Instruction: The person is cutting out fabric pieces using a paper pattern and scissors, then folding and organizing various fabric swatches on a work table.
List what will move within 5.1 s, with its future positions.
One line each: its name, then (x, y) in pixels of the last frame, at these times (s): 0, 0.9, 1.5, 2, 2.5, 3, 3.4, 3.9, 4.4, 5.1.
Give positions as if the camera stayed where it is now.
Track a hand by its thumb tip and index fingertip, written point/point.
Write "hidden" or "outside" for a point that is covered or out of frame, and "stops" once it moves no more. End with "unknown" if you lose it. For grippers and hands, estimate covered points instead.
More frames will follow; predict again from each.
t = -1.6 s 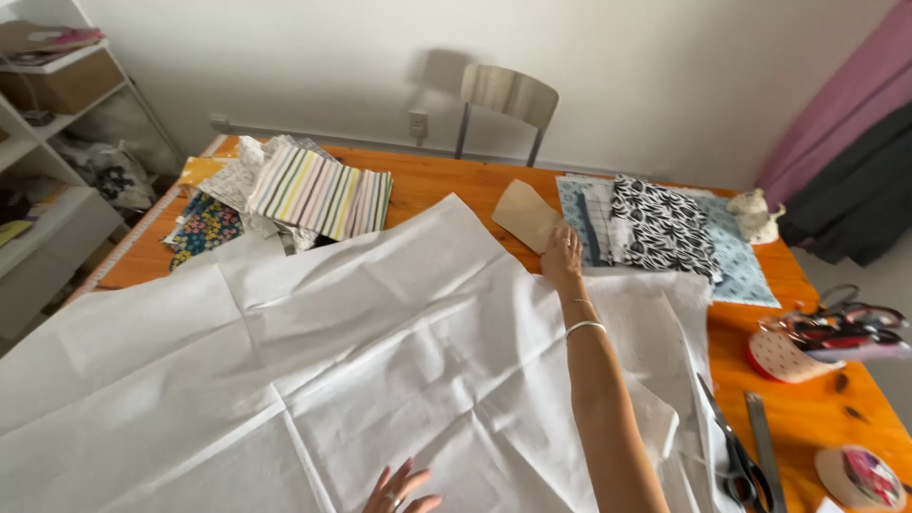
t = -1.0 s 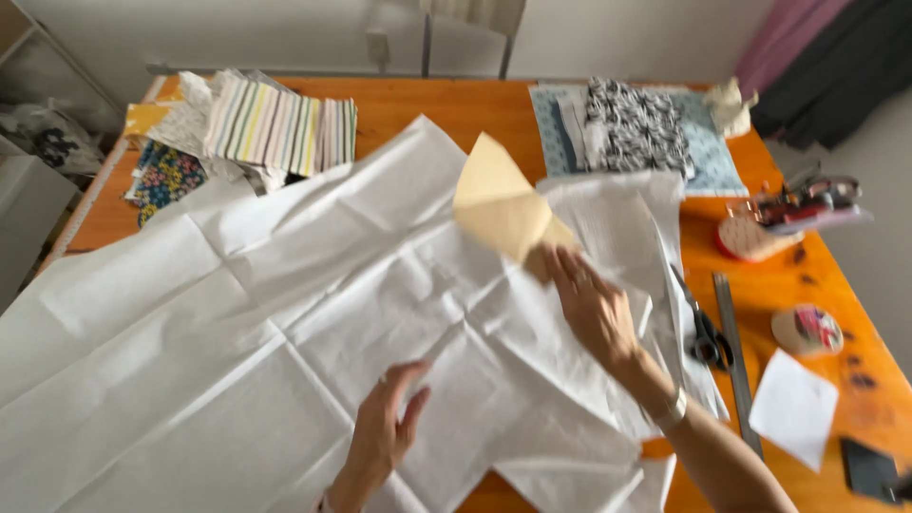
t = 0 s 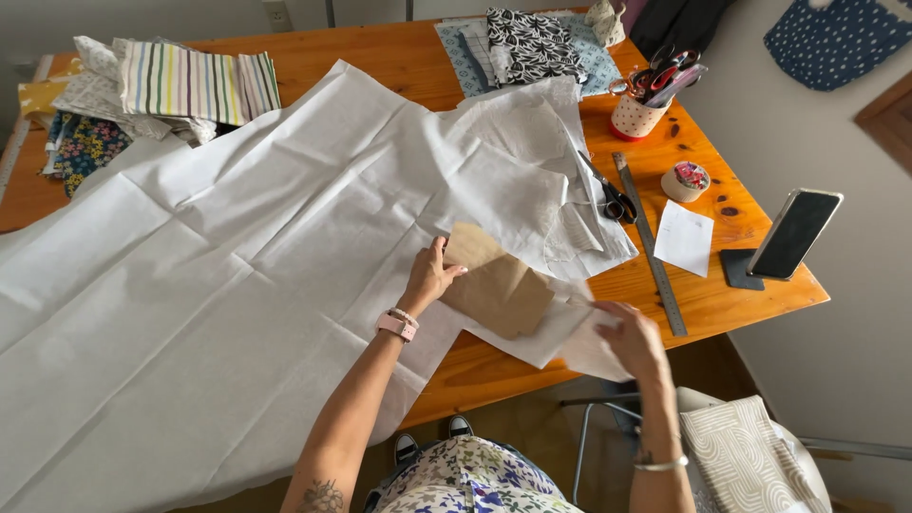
brown paper pattern: (494, 282) (494, 279) (495, 284) (496, 285) (518, 277) (512, 252) (490, 248) stops
large white fabric sheet: (278, 271) (277, 273) (277, 273) (277, 273) (277, 273) (262, 308) (229, 332) (250, 287) (267, 261) (279, 231)
left hand: (470, 269)/(448, 239) (511, 296)/(513, 255) (472, 251)/(457, 214) (459, 241)/(455, 209) (239, 314)/(227, 302) (181, 446)/(157, 437) (295, 369)/(278, 345) (364, 287)/(345, 256) (359, 218)/(339, 194) (365, 225)/(344, 202)
right hand: (599, 330)/(599, 302) (503, 327)/(512, 294) (514, 314)/(530, 275) (511, 311)/(520, 271) (432, 280)/(426, 252) (448, 284)/(441, 257) (509, 300)/(506, 270) (520, 197)/(527, 174) (499, 133)/(509, 117) (585, 157)/(582, 148)

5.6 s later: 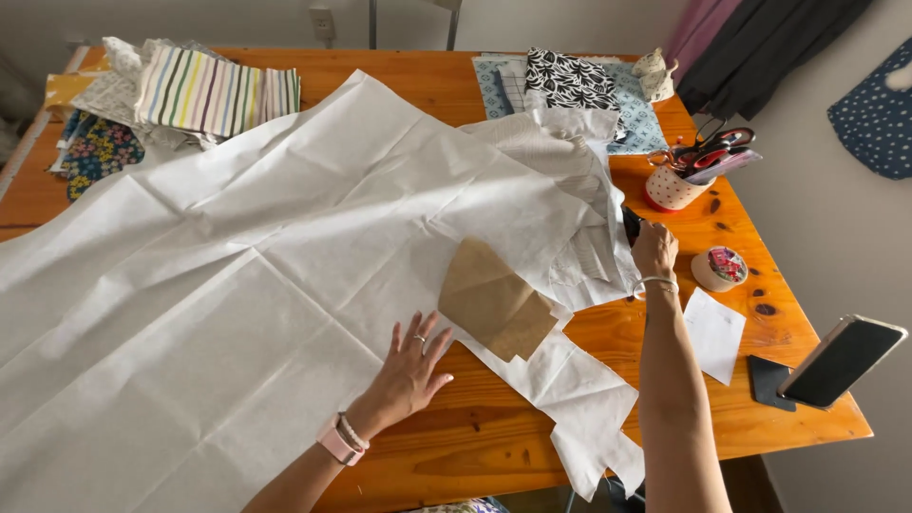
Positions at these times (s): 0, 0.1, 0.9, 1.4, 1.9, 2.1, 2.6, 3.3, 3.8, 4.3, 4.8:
brown paper pattern: (494, 301) (494, 301) (497, 299) (503, 239) (480, 309) (477, 307) (478, 310) (490, 321) (480, 327) (424, 353) (424, 353)
black-handled scissors: (631, 225) (630, 225) (702, 317) (649, 371) (634, 372) (633, 372) (555, 280) (565, 281) (559, 279) (537, 351) (492, 372)
large white fabric sheet: (278, 271) (278, 271) (278, 271) (278, 271) (278, 271) (278, 271) (278, 271) (278, 271) (278, 271) (278, 271) (254, 294)
left hand: (451, 375)/(449, 331) (446, 372)/(447, 334) (465, 296)/(444, 264) (489, 289)/(495, 279) (510, 349)/(521, 338) (505, 346)/(518, 335) (522, 370)/(519, 340) (451, 304)/(433, 267) (433, 282)/(422, 280) (424, 369)/(425, 351) (420, 362)/(425, 353)
right hand: (644, 236)/(643, 233) (647, 236)/(643, 238) (678, 347)/(677, 349) (620, 408)/(610, 405) (599, 405)/(600, 408) (592, 403)/(596, 406) (554, 318)/(566, 308) (567, 320)/(572, 304) (564, 322)/(571, 307) (513, 383)/(530, 372) (483, 371)/(499, 408)

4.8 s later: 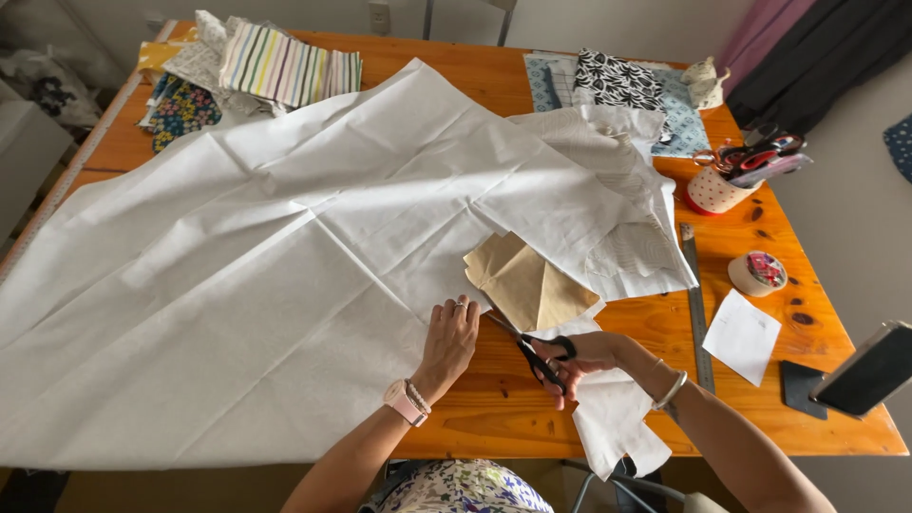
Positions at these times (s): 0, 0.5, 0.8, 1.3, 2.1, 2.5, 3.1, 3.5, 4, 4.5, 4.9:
black-handled scissors: (529, 349) (518, 331) (520, 328) (511, 318) (492, 298) (481, 290) (466, 281) (460, 280) (462, 285) (585, 259) (578, 271)
large white fabric sheet: (306, 256) (305, 261) (307, 258) (308, 262) (301, 267) (302, 264) (300, 269) (298, 270) (287, 270) (299, 251) (299, 251)
left hand: (464, 328)/(470, 320) (460, 330)/(475, 320) (460, 329)/(476, 322) (462, 329)/(478, 320) (462, 324)/(474, 317) (461, 324)/(473, 320) (462, 330)/(471, 327) (459, 332)/(467, 331) (427, 314)/(425, 315) (496, 270)/(478, 228) (488, 269)/(479, 264)
right hand: (528, 339)/(539, 377) (516, 326)/(529, 357) (516, 333)/(533, 357) (508, 326)/(529, 350) (484, 299)/(504, 327) (472, 292)/(492, 319) (455, 282)/(485, 310) (452, 287)/(479, 306) (460, 300)/(488, 317) (586, 286)/(597, 274) (594, 298)/(598, 285)

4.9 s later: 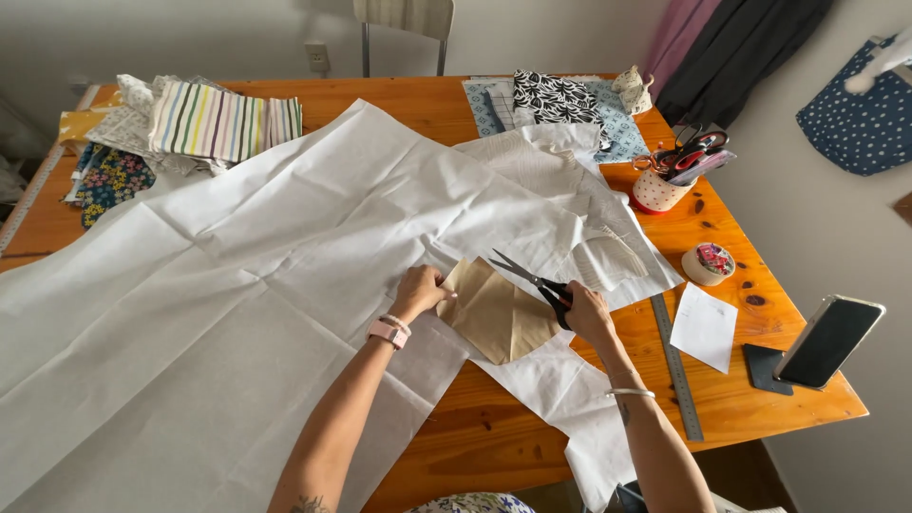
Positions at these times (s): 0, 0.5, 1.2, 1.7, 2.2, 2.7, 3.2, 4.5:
brown paper pattern: (497, 309) (495, 223) (503, 222) stops
black-handled scissors: (542, 286) (556, 196) (558, 198) (570, 185) (451, 319) (384, 303) (391, 306) (330, 293)
large white fabric sheet: (264, 306) (264, 306) (264, 306) (264, 306) (222, 339) (202, 348) (199, 342) (176, 330)
left hand: (454, 297)/(444, 293) (447, 205)/(441, 210) (458, 207)/(443, 202) (427, 254)/(421, 240) (391, 349)/(387, 338) (384, 352)/(370, 324) (365, 352)/(358, 325) (263, 336)/(286, 328)
right hand: (561, 310)/(563, 297) (568, 230)/(565, 213) (576, 223)/(574, 212) (549, 211)/(578, 202) (448, 327)/(472, 353) (375, 297)/(407, 331) (379, 316)/(420, 325) (323, 278)/(305, 327)

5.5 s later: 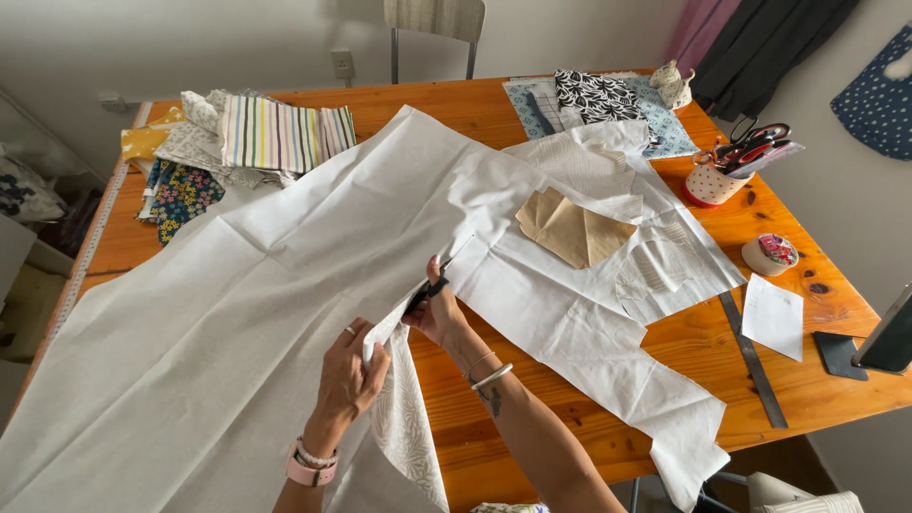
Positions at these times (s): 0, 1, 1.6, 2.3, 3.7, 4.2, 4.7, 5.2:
black-handled scissors: (432, 286) (461, 256) (467, 240) (492, 218) (530, 183) (555, 287) (583, 301) (583, 301)
large white fabric sheet: (249, 321) (254, 310) (259, 298) (268, 276) (318, 260) (279, 311) (247, 407) (297, 391)
left hand: (375, 344)/(379, 354) (358, 355)/(367, 353) (353, 357)/(365, 357) (323, 339)/(326, 355) (454, 259)/(458, 233) (286, 290)/(282, 286) (428, 354)/(398, 318) (282, 402)/(219, 400)
right hand: (433, 255)/(403, 284) (464, 222)/(438, 266) (468, 208)/(454, 237) (489, 192)/(476, 225) (519, 159)/(511, 190) (556, 308)/(584, 302) (493, 314)/(496, 274) (537, 103)/(525, 104)

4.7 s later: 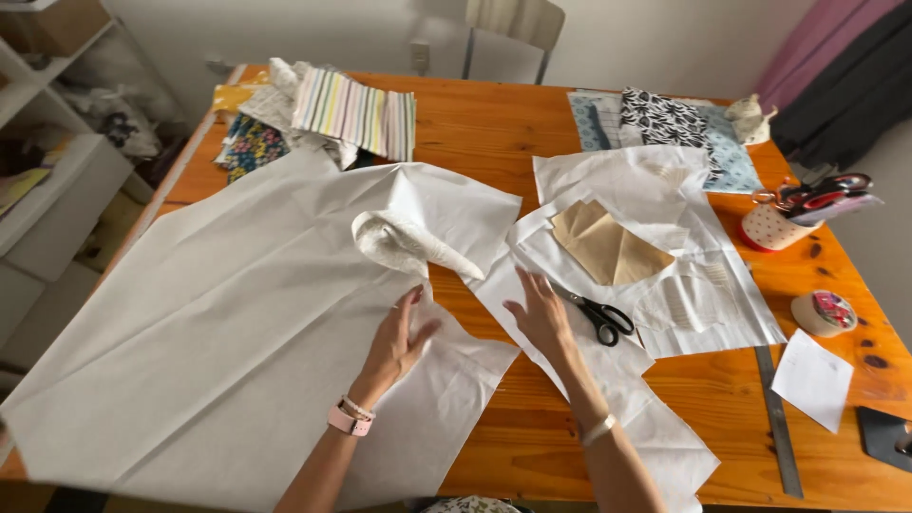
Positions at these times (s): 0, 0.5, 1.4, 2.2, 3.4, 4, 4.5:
large white fabric sheet: (271, 328) (314, 321) (427, 317) (410, 308) (425, 378) (411, 409) (408, 316)
left hand: (438, 322)/(418, 284) (302, 339)/(250, 324) (421, 268)/(407, 255) (328, 232)/(316, 228) (338, 380)/(308, 364) (188, 472)/(194, 452) (275, 298)/(256, 299)
right hand: (510, 304)/(520, 267) (589, 104)/(576, 104) (395, 134)/(386, 110) (562, 315)/(519, 296) outside/(563, 492) (626, 457)/(603, 423) (552, 297)/(561, 302)

